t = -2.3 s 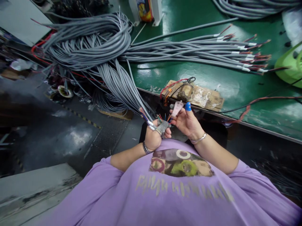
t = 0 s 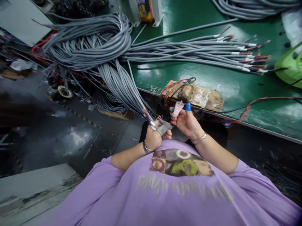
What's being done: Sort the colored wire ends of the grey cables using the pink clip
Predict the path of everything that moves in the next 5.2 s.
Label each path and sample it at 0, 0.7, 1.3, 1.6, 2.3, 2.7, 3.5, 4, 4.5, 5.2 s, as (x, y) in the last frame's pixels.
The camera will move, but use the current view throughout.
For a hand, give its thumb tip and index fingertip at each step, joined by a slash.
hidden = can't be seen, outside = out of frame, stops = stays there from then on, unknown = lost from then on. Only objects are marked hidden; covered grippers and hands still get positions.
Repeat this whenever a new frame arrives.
pink clip: (178, 109) (177, 109) (177, 109) (177, 110) (178, 108) (178, 110) (178, 111) (177, 116) (179, 113) (178, 111)
bunch of grey cables with colored wire ends: (153, 125) (156, 124) (150, 123) (155, 122) (154, 125) (159, 126) (147, 134) (156, 141) (165, 140) (160, 133)
left hand: (169, 124)/(167, 127) (170, 123)/(169, 127) (167, 121)/(168, 126) (171, 121)/(171, 125) (169, 124)/(170, 127) (173, 125)/(173, 126) (160, 132)/(164, 126) (177, 141)/(176, 137) (184, 144)/(174, 145) (175, 134)/(168, 134)
right hand: (189, 101)/(175, 112) (171, 121)/(172, 122) (183, 103)/(177, 112) (186, 102)/(175, 112) (194, 101)/(183, 111) (187, 117)/(185, 120) (191, 128)/(192, 125) (178, 142)/(176, 138) (179, 139)/(182, 136) (170, 133)/(172, 129)

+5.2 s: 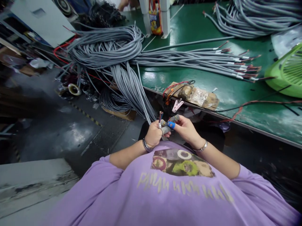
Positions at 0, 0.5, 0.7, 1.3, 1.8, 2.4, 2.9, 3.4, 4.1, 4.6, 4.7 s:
bunch of grey cables with colored wire ends: (160, 125) (160, 123) (156, 123) (159, 120) (159, 119) (160, 116) stops
left hand: (173, 127)/(167, 128) (172, 126)/(168, 132) (169, 123)/(166, 127) (170, 121)/(166, 124) (170, 120)/(167, 124) (172, 118)/(168, 122) stops
right hand: (168, 124)/(171, 123) (169, 123)/(170, 123) (169, 121)/(171, 123) (175, 118)/(174, 119) (169, 116)/(170, 117) (184, 96)/(173, 107) (186, 96)/(171, 105) (184, 96)/(173, 105) (186, 98)/(173, 107) (185, 95)/(175, 104) (185, 96)/(175, 104)

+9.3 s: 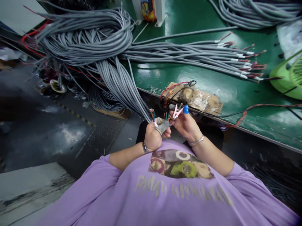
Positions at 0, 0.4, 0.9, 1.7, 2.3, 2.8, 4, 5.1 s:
bunch of grey cables with colored wire ends: (156, 125) (158, 125) (154, 127) (158, 125) (158, 129) (164, 130) (155, 125) (155, 127)
left hand: (169, 122)/(165, 126) (170, 124)/(167, 127) (166, 125)/(163, 129) (171, 123)/(167, 127) (170, 128)/(166, 131) (177, 133)/(171, 138) (167, 124)/(164, 129) (167, 125)/(164, 129)
right hand: (184, 104)/(175, 111) (182, 103)/(175, 110) (184, 104)/(176, 110) (184, 101)/(175, 108) (183, 117)/(176, 125) (175, 124)/(175, 125) (169, 124)/(170, 123) (166, 122)/(170, 124)

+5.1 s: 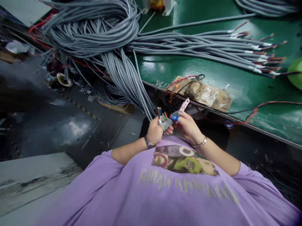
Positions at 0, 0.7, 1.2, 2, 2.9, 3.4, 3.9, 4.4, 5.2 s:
bunch of grey cables with colored wire ends: (160, 121) (158, 120) (156, 118) (164, 117) (164, 118) stops
left hand: (172, 119)/(169, 124) (171, 118)/(165, 122) (168, 115)/(164, 119) (180, 118)/(173, 121) (178, 120)/(172, 124) stops
right hand: (171, 117)/(175, 118) (171, 118)/(174, 118) (176, 118)/(177, 118) (193, 98)/(178, 106) (196, 95)/(179, 104) (190, 101)/(182, 106) (187, 99)/(182, 103) (187, 99)/(181, 103) (190, 98)/(181, 104)

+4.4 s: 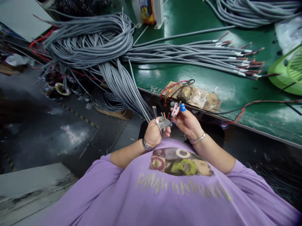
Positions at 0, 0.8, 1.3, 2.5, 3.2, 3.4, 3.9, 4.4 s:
right hand: (179, 102)/(175, 106) (182, 102)/(174, 107) (182, 104)/(175, 110) (181, 100)/(175, 107) (181, 100)/(174, 107) (181, 100)/(174, 107) (186, 100)/(176, 108) (181, 103)/(174, 109)

